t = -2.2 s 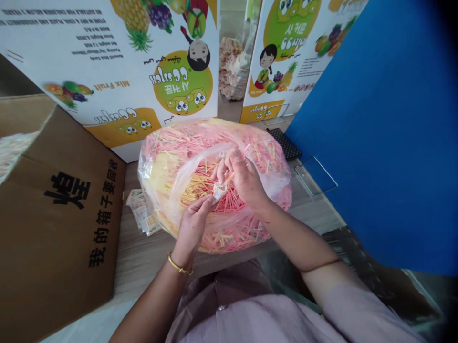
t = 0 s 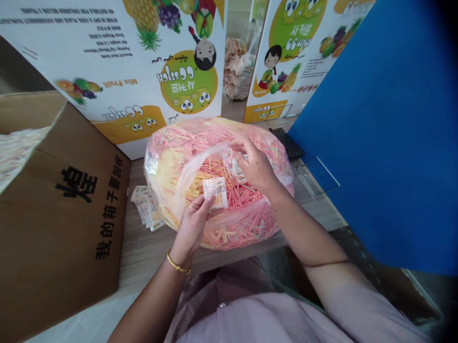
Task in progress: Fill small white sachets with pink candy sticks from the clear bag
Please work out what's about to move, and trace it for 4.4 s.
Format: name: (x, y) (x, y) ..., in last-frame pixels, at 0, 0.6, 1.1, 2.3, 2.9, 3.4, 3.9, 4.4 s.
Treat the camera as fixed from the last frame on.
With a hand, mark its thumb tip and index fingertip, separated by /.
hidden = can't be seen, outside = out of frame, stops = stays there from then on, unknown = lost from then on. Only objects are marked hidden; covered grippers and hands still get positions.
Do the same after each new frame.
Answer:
small white sachet: (215, 192) (146, 221) (147, 210) (153, 220) stops
small white sachet: (237, 166) (238, 164) (240, 163) (193, 207) (201, 203) (195, 201) (208, 190) (210, 186)
bunch of pink candy sticks: hidden hidden hidden hidden hidden (218, 174) (224, 155) (232, 156)
left hand: (216, 196)/(218, 195) (149, 222)/(149, 220) (158, 216)/(141, 205) (194, 203)/(193, 195) (197, 202)/(200, 199) (191, 200)/(191, 198) (206, 191)/(208, 187) (211, 187)/(209, 190)
right hand: (229, 154)/(225, 150) (245, 161)/(243, 163) (244, 167)/(249, 167) (226, 193)/(223, 191) (219, 188)/(216, 187) (219, 179)/(214, 179) (214, 158)/(218, 167) (221, 159)/(222, 163)

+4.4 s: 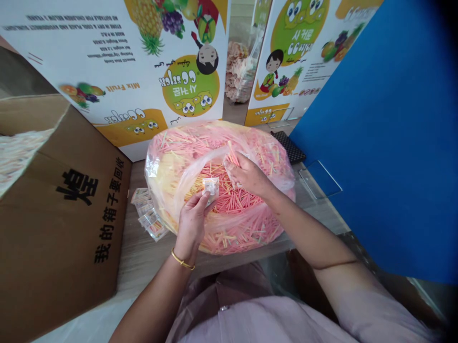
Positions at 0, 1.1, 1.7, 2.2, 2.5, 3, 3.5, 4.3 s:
small white sachet: (210, 190) (214, 189) (220, 187) (217, 188) (217, 189) (217, 189) (218, 189) (215, 189)
bunch of pink candy sticks: (233, 160) (224, 182) (252, 142) (231, 161) (228, 164) (223, 173) (218, 182) (215, 187)
left hand: (212, 191)/(210, 194) (213, 192)/(215, 192) (216, 192)/(219, 191) (215, 190)/(217, 188) (215, 190)/(217, 188) (214, 187)/(217, 186) (213, 187)/(216, 187) (208, 187)/(213, 185)
right hand: (222, 163)/(223, 167) (219, 187)/(217, 186) (248, 114)/(241, 144) (222, 149)/(219, 166) (219, 155)/(212, 171) (214, 158)/(205, 172) (209, 164)/(205, 175) (222, 155)/(222, 153)

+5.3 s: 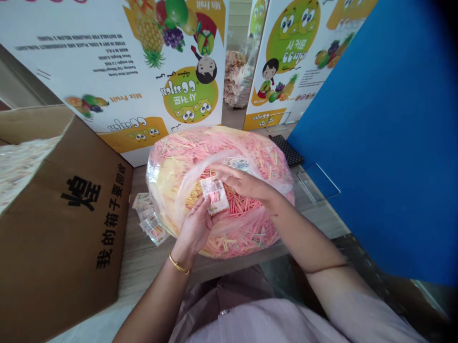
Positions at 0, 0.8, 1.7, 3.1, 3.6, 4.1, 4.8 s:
small white sachet: (215, 195) (181, 213) (153, 228) stops
small white sachet: (239, 165) hidden (244, 167) (193, 203) (191, 203) (194, 201) (206, 194)
bunch of pink candy sticks: (215, 197) (183, 217) hidden hidden hidden hidden hidden
bunch of pink and yellow candy sticks: hidden hidden hidden hidden hidden (212, 181) (226, 173)
left hand: (212, 195)/(215, 191) (185, 222)/(182, 216) (153, 232)/(133, 225) (196, 205)/(197, 201) (190, 205)/(192, 199) (194, 202)/(195, 197) (209, 197)/(211, 198)
right hand: (214, 177)/(205, 175) (220, 182)/(213, 179) (252, 168)/(253, 171) (222, 186)/(221, 184) (228, 183)/(224, 175) (208, 187)/(212, 185) (225, 177)/(223, 175)

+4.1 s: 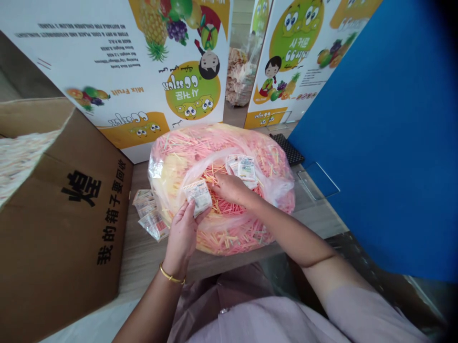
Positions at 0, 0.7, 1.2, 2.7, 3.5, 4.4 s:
small white sachet: (198, 196) (210, 189) (212, 188) (221, 190) stops
bunch of pink and yellow candy sticks: (213, 178) (228, 170) (229, 171) (239, 155) (235, 165) (236, 168)
left hand: (197, 198)/(198, 193) (212, 193)/(213, 194) (213, 191)/(213, 192) (218, 195)/(221, 192) stops
right hand: (209, 184)/(214, 182) (227, 174)/(225, 172) (226, 182)/(219, 177) (243, 132)/(235, 160) (243, 148)/(231, 169) (239, 153)/(232, 173)

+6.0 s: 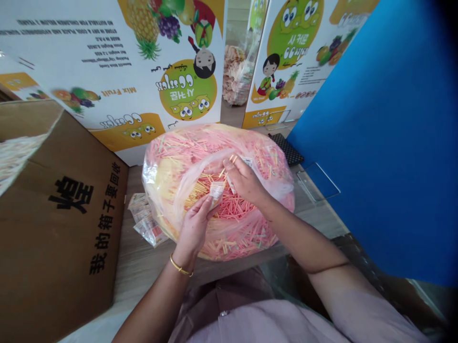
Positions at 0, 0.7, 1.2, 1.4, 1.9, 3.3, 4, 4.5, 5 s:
small white sachet: (216, 192) (216, 197) (203, 199) (113, 234) (133, 236) (218, 209) (176, 227) (144, 226) (148, 224)
bunch of pink and yellow candy sticks: (218, 187) (216, 200) (204, 206) hidden hidden hidden hidden hidden hidden
left hand: (214, 197)/(216, 194) (212, 197)/(215, 190) (205, 209)/(205, 200) (125, 240)/(121, 233) (140, 241)/(138, 233) (220, 218)/(226, 211) (181, 231)/(181, 225) (152, 230)/(139, 228) (156, 225)/(126, 222)
right hand: (224, 159)/(219, 169) (217, 172)/(202, 168) (218, 176)/(212, 181) (226, 201)/(231, 205) (227, 194)/(228, 196) (218, 199)/(217, 204) (213, 196)/(203, 192) (250, 173)/(252, 174) (253, 166)/(253, 173)

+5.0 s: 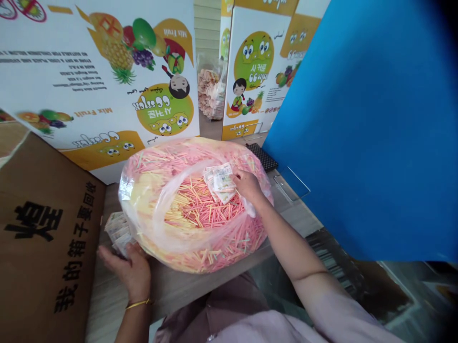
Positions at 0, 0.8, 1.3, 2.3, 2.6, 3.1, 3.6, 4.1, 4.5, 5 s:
small white sachet: (223, 178) (181, 232) (179, 230) (177, 222) (173, 224) (176, 223) (184, 212) (184, 208) (188, 212) (192, 213)
bunch of pink candy sticks: hidden hidden hidden hidden hidden hidden (203, 187) (201, 193) (203, 204) (204, 190)
left hand: (136, 245)/(101, 246) (185, 229)/(182, 219) (179, 228)/(178, 217) (178, 225)/(180, 218) (175, 227)/(179, 220) (178, 224)/(180, 219) (186, 213)/(191, 211) (189, 213)/(189, 214) (190, 215)/(195, 212) (192, 215)/(196, 213)
right hand: (232, 175)/(232, 181) (218, 214)/(226, 213) (211, 214)/(213, 211) (191, 195)/(199, 193) (194, 195)/(198, 189) (199, 203)/(199, 202) (197, 187)/(197, 191) (194, 198)/(193, 193) (195, 208)/(194, 207) (202, 164)/(200, 188)

